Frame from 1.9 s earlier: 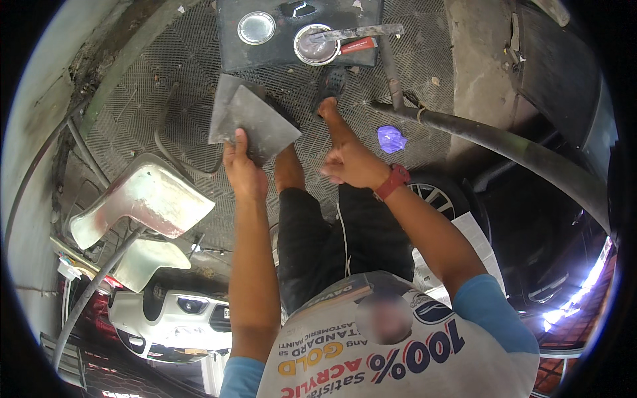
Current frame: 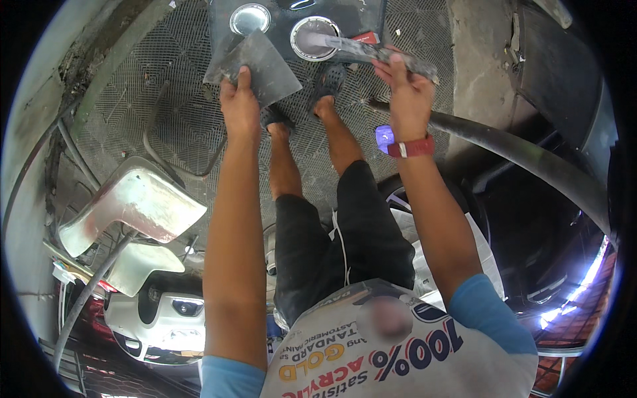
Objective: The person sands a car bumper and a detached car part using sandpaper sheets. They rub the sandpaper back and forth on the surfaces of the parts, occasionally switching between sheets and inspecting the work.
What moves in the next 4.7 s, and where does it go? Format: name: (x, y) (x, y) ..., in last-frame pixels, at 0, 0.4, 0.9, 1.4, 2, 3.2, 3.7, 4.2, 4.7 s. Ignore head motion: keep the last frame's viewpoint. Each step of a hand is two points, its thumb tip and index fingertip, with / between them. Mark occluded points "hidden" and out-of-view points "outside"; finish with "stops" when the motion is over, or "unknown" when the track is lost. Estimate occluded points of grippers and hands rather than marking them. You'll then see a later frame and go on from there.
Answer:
square metal putty scraper: (265, 70) (283, 44) (292, 37) (290, 35) (277, 85) (285, 114) (298, 116) (303, 118) (306, 117)
square metal putty scraper: (229, 60) (251, 26) (262, 11) (262, 11) (245, 74) (259, 86) (273, 84) (281, 83) (285, 82)
long putty-stained mixing stick: (373, 52) (397, 72) (391, 71) (395, 63) (365, 22) (360, 25) stops
red hardener tube: (364, 39) (364, 39) (364, 39) (364, 39) (364, 39) (343, 118) (344, 122) stops
left hand: (247, 66)/(244, 64) (270, 40)/(262, 39) (280, 30)/(279, 28) (279, 30)/(270, 30) (252, 85)/(256, 79) (267, 113)/(274, 106) (286, 112)/(289, 107) (291, 110)/(297, 106) (294, 109)/(300, 106)
right hand: (394, 56)/(384, 54) (450, 90)/(431, 82) (452, 88)/(434, 81) (442, 73)/(424, 70) (395, 27)/(382, 30) (347, 115)/(336, 119) (340, 124)/(337, 125) stops

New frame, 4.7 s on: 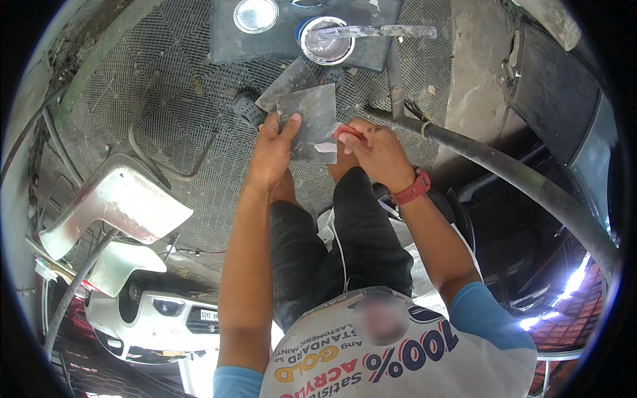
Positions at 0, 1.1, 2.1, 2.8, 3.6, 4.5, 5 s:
square metal putty scraper: (309, 123) (301, 122) (310, 266) (241, 354) (299, 298) (323, 178) (321, 176)
square metal putty scraper: (289, 84) (277, 89) (421, 89) (317, 363) (311, 248) (320, 143) (312, 141)
red hardener tube: (347, 132) (374, 78) hidden (397, 164) (397, 164) (370, 53) (361, 133)
left hand: (297, 115)/(303, 111) (283, 114)/(287, 109) (270, 293)/(276, 243) (237, 365)/(213, 347) (286, 315)/(282, 284) (310, 188)/(312, 176) (313, 182)/(316, 172)
right hand: (346, 137)/(344, 135) (378, 66)/(376, 66) (440, 117)/(407, 84) (344, 356)/(308, 366) (318, 272)/(308, 233) (368, 42)/(376, 42) (363, 134)/(353, 134)

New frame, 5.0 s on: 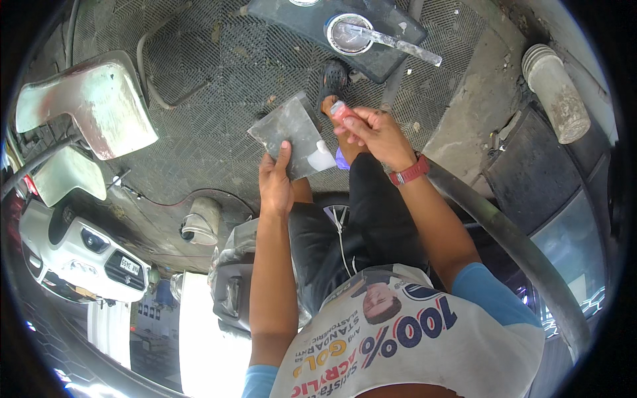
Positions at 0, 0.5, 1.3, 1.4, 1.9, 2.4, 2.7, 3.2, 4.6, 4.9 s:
square metal putty scraper: (293, 141) (294, 141) (297, 142) (297, 142) (298, 146) (296, 148) (279, 143) (275, 171) (172, 337) (169, 331)
square metal putty scraper: (299, 107) (288, 119) (295, 115) (296, 115) (302, 115) (303, 116) (291, 114) (283, 131) (166, 347) (160, 338)
red hardener tube: (344, 115) (337, 133) (335, 136) (336, 137) (332, 142) (329, 142) (386, 82) (379, 60) hidden hidden
left hand: (284, 142)/(289, 137) (288, 143)/(293, 139) (289, 144)/(295, 141) (289, 145)/(295, 142) (289, 149)/(297, 144) (284, 150)/(292, 144) (264, 148)/(273, 140) (259, 180)/(271, 161) (176, 342)/(170, 331) (173, 335)/(169, 327)
right hand: (346, 117)/(337, 117) (333, 141)/(333, 136) (334, 143)/(335, 137) (333, 143)/(335, 137) (328, 145)/(338, 142) (330, 138)/(337, 135) (387, 71)/(388, 72) (355, 83)/(343, 88) (178, 348)/(174, 348) (170, 340)/(173, 341)

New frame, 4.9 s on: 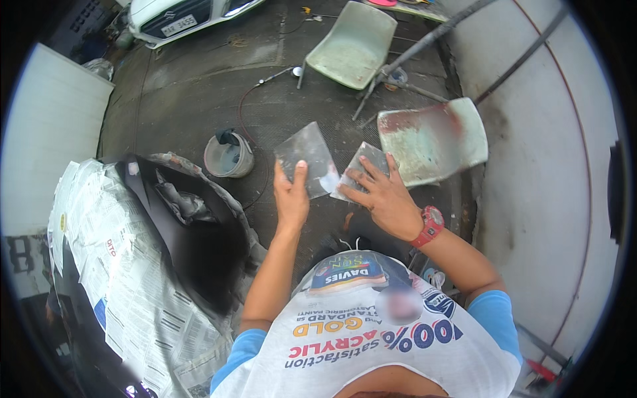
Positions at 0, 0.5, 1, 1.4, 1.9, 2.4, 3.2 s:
square metal putty scraper: (308, 159) (308, 83) (274, 45) (248, 26) (194, 50) (195, 42) (201, 30)
square metal putty scraper: (362, 172) (332, 74) (321, 39) (270, 7) (210, 31) (208, 17) (202, 18)
left hand: (301, 163)/(294, 151) (295, 80)/(292, 78) (268, 40)/(265, 42) (239, 22)/(240, 25) (189, 50)/(188, 56) (192, 41)/(189, 51) (196, 30)/(190, 41)
right hand: (374, 198)/(342, 186) (343, 86)/(328, 64) (321, 30)/(316, 30) (275, 12)/(264, 8) (225, 25)/(201, 31) (221, 14)/(205, 23) (212, 15)/(196, 20)

